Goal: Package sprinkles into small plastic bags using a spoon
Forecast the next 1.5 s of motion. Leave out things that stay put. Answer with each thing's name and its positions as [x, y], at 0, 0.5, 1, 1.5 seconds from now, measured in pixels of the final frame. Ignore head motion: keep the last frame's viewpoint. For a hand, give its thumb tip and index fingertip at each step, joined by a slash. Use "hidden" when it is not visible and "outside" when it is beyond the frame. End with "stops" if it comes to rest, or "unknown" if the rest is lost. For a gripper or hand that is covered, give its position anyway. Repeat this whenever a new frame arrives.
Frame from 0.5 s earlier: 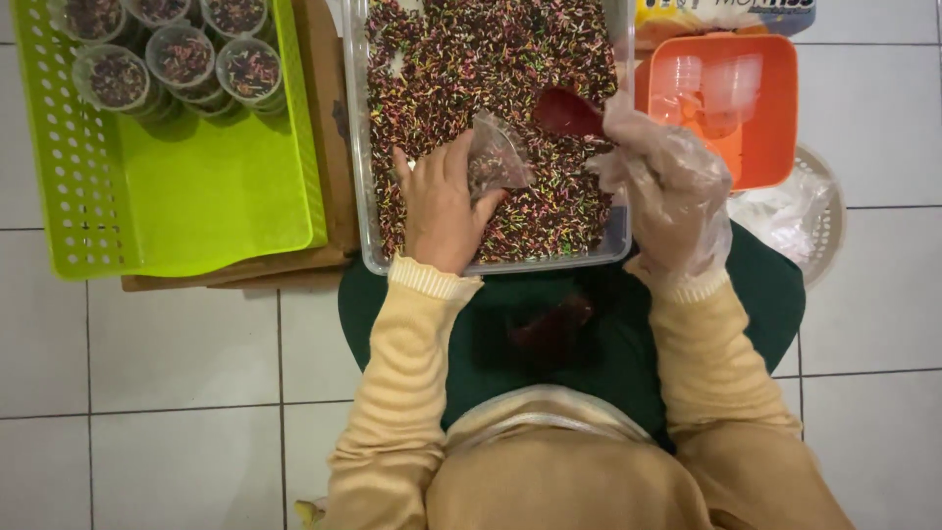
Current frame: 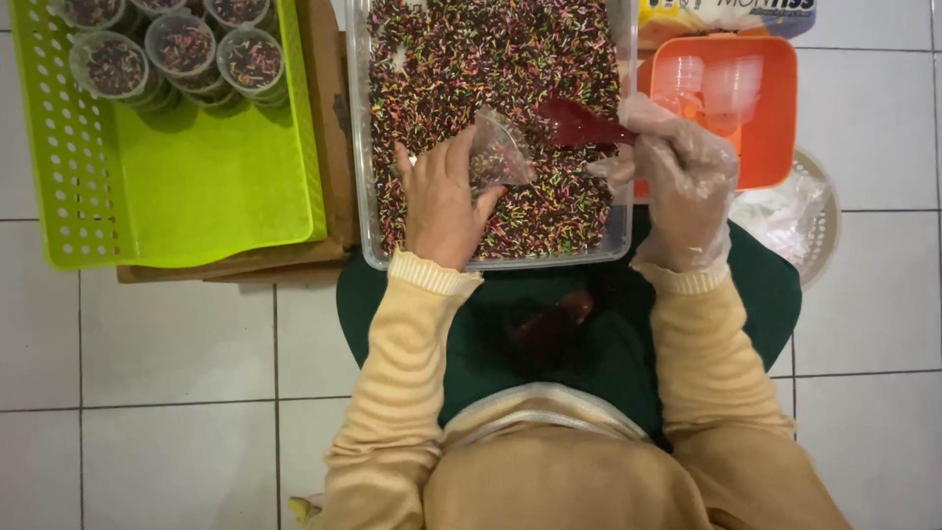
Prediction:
right hand: [636, 132]/[628, 120] [631, 138]/[620, 127] [625, 144]/[611, 135] [627, 132]/[612, 125]

